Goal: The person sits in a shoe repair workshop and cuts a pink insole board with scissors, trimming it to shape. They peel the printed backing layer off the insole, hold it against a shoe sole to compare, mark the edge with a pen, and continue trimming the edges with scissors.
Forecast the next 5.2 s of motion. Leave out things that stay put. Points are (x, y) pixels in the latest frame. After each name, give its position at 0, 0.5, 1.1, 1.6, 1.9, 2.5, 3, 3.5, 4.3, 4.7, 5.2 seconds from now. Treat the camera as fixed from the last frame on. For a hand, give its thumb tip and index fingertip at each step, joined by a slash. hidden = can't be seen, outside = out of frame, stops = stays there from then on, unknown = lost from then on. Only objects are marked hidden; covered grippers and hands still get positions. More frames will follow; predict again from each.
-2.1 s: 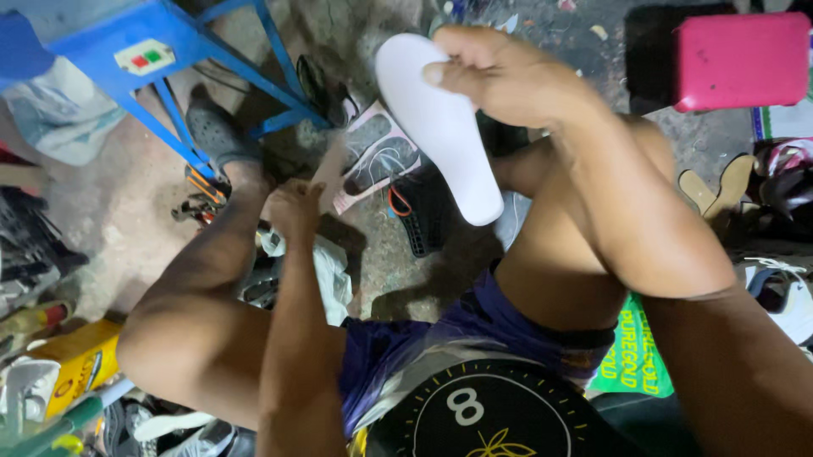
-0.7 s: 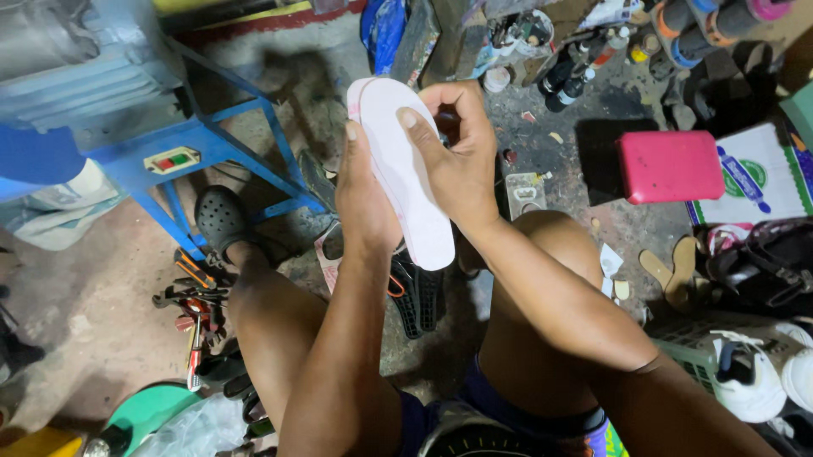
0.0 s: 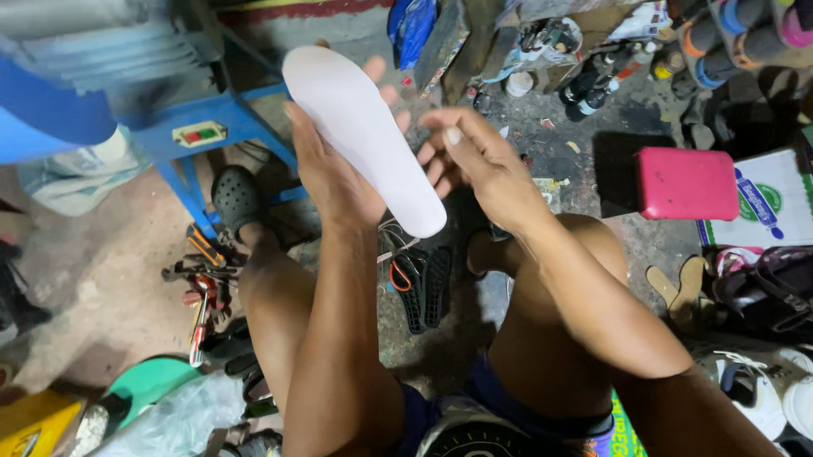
pale pink insole: (365, 140) (360, 126) (338, 124) (331, 121) (329, 123) (330, 126) (333, 128) (354, 129) (361, 95) (353, 92) (349, 87)
left hand: (283, 112)/(330, 60) (274, 107)/(319, 51) (256, 112)/(300, 52) (245, 117)/(288, 56) (239, 113)/(288, 57) (239, 116)/(290, 62) (242, 108)/(289, 37) (308, 85)/(330, 44) (378, 114)/(381, 99) (378, 118)/(386, 99) (373, 113)/(375, 99)
right hand: (447, 131)/(422, 121) (429, 167)/(400, 182) (393, 221)/(390, 161) (384, 227)/(393, 134) (402, 204)/(388, 141) (406, 191)/(389, 209) (413, 190)/(396, 201) (417, 185)/(397, 188) (426, 178)/(403, 182) (422, 177)/(401, 182) (435, 169)/(406, 187)

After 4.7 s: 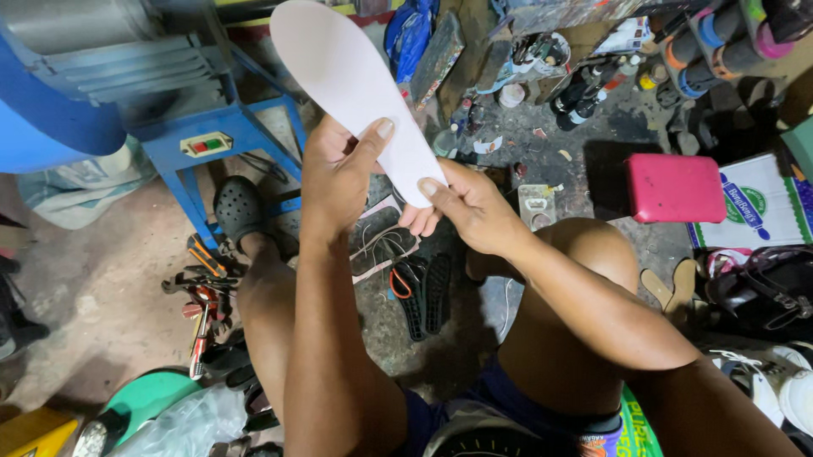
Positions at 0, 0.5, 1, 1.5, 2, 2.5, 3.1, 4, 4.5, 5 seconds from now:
pale pink insole: (360, 102) (356, 97) (360, 112) (357, 127) (345, 171) (372, 141) (286, 161) (325, 132) (454, 151) (512, 245)
left hand: (384, 125)/(391, 108) (379, 121)/(380, 108) (379, 124)/(379, 116) (359, 117)/(357, 107) (328, 152)/(327, 151) (382, 150)/(370, 141) (372, 192)/(352, 194) (371, 166)/(364, 165) (467, 180)/(473, 166) (516, 278)/(522, 260)
right hand: (427, 181)/(406, 187) (439, 174)/(411, 192) (424, 189)/(414, 212) (468, 152)/(455, 150) (521, 226)/(513, 229) (411, 285)/(411, 285) (371, 267)/(376, 264) (414, 296)/(414, 292) (482, 332)/(470, 326) (598, 301)/(590, 283)

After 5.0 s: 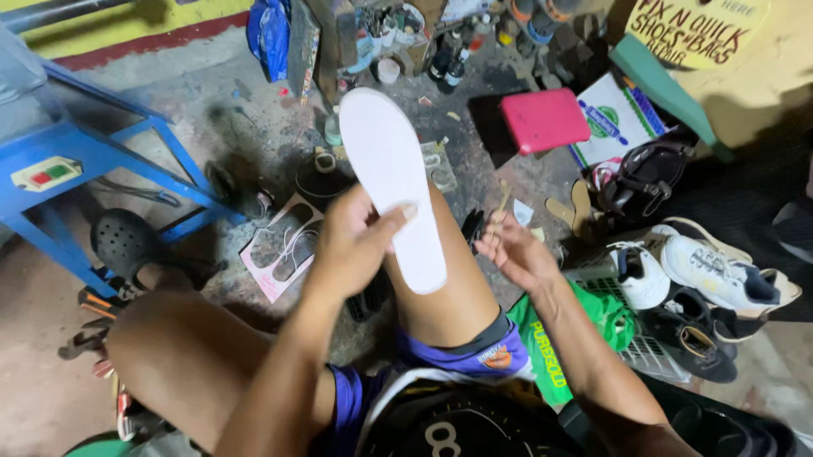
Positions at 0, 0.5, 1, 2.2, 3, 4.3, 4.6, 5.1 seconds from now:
pale pink insole: (394, 184) (438, 282) (427, 266) (404, 276) (403, 282) (404, 284) (398, 281) (395, 284)
pink insole with printed backing: hidden (431, 279) (423, 263) (393, 271) (391, 275) (393, 278) (391, 280) (384, 279)
thin yellow pen refill: (500, 209) (463, 231) hidden (444, 244) (432, 250) (439, 251) (443, 242) (421, 266)
left hand: (405, 213)/(408, 197) (447, 300)/(441, 286) (423, 264)/(419, 254) (394, 258)/(379, 221) (385, 255)/(375, 222) (387, 258)/(377, 227) (384, 259)/(372, 228) (376, 260)/(365, 225)
right hand: (495, 221)/(485, 208) (436, 247)/(453, 248) (427, 243)/(444, 248) (422, 247)/(418, 238) (401, 245)/(396, 239) (406, 238)/(400, 235) (409, 235)/(406, 230) (389, 256)/(384, 249)

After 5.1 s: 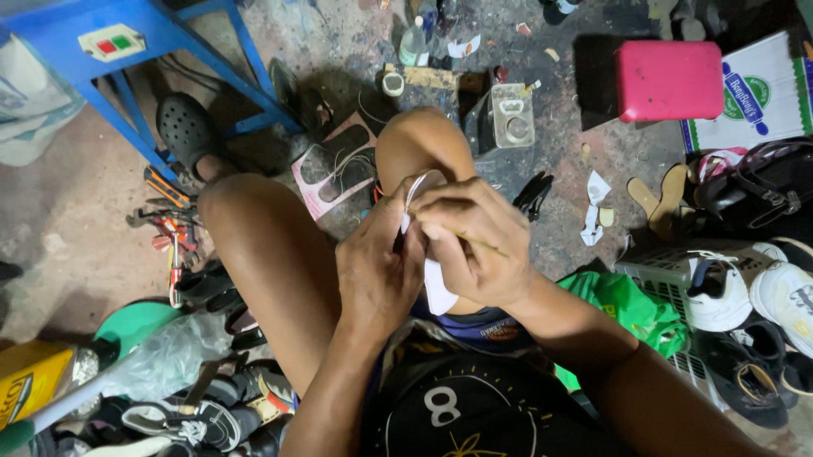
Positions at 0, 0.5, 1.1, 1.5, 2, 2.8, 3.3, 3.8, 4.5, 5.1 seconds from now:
pale pink insole: (432, 248) (437, 252) (425, 244) (411, 210) (414, 210) (410, 209) (410, 206) (407, 200) stops
thin yellow pen refill: (465, 237) (508, 200) (523, 153) (493, 166) (462, 163) (461, 203) (479, 233) (473, 183) (463, 180) (477, 227)
left hand: (418, 216)/(414, 174) (422, 219)/(417, 185) (394, 204)/(400, 195) (373, 179)/(379, 178) (378, 181)/(383, 180) (376, 180)/(379, 181) (376, 178)/(377, 177) (371, 173)/(372, 178) (369, 174)/(370, 171) (369, 178)/(372, 177)
right hand: (432, 216)/(429, 208) (471, 191)/(465, 183) (492, 154)/(486, 148) (473, 170)/(462, 166) (442, 165)/(429, 160) (450, 197)/(440, 187) (469, 228)/(462, 219) (458, 184)/(444, 182) (446, 183)/(435, 176) (464, 222)/(457, 212)

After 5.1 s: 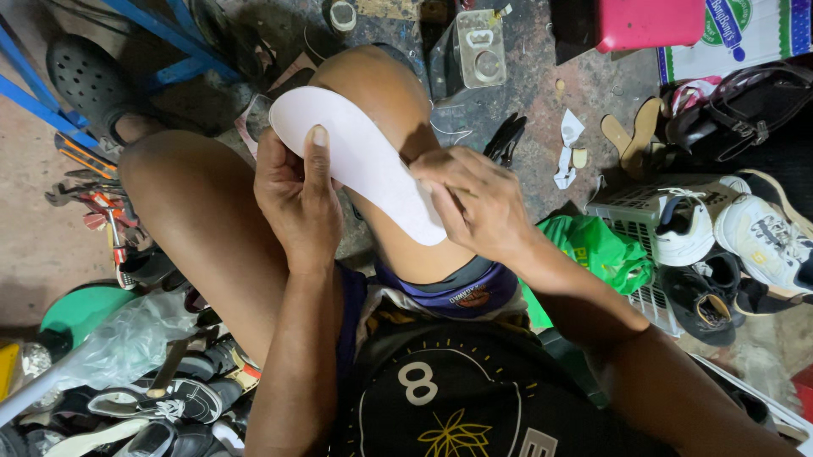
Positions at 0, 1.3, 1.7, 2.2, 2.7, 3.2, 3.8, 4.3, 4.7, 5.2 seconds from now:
pale pink insole: (360, 163) (350, 149) (342, 130) (332, 155) (331, 158) (335, 156) (336, 155) (331, 154) (332, 153) (325, 145)
thin yellow pen refill: (445, 185) (473, 197) (470, 175) (480, 149) (421, 149) (402, 129) (407, 130) (408, 152) (414, 150) (440, 187)
left hand: (315, 134)/(319, 134) (288, 122)/(291, 120) (380, 162)/(375, 150) (371, 180)/(371, 176) (368, 178)/(366, 173) (372, 177)/(370, 173) (373, 177)/(371, 169) (370, 175)/(369, 168) (372, 176)/(370, 169) (365, 171)/(366, 171)
right hand: (429, 180)/(421, 170) (440, 206)/(456, 212) (436, 193)/(448, 207) (467, 136)/(439, 160) (406, 154)/(396, 144) (394, 131)/(379, 120) (393, 133)/(384, 120) (401, 151)/(389, 138) (399, 149)/(388, 136) (421, 182)/(410, 173)

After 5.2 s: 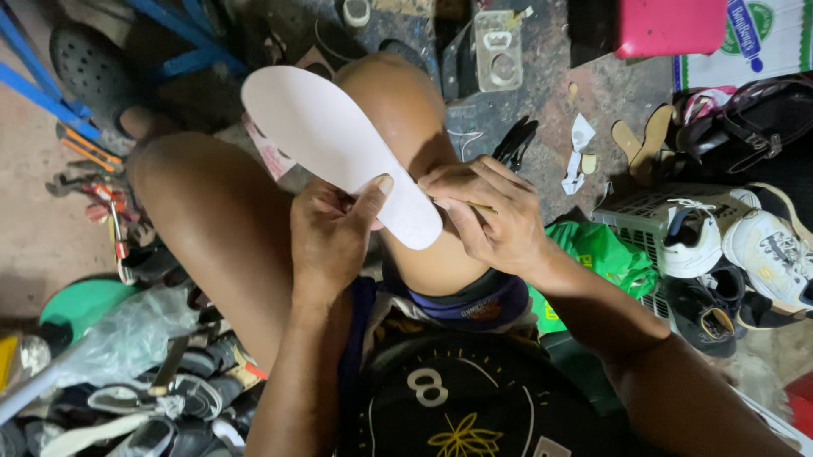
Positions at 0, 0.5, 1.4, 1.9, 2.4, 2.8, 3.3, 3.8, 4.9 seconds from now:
pale pink insole: (343, 152) (325, 131) (321, 130) (317, 129) (322, 132) (327, 134) (324, 132) (321, 133) (298, 160)
thin yellow pen refill: (462, 202) (464, 205) (465, 232) (455, 233) (487, 181) (428, 147) (423, 153) (465, 220) (463, 167)
left hand: (384, 181)/(384, 180) (372, 162)/(369, 161) (370, 160)/(366, 158) (368, 158)/(363, 157) (370, 162)/(370, 160) (373, 162)/(369, 155) (373, 163)/(370, 158) (370, 161)/(366, 159) (357, 172)/(351, 162)
right hand: (442, 195)/(432, 186) (450, 199)/(442, 193) (450, 223)/(443, 213) (442, 233)/(432, 221) (457, 184)/(449, 179) (412, 147)/(403, 131) (414, 154)/(407, 146) (450, 215)/(443, 205) (422, 200)/(430, 198)

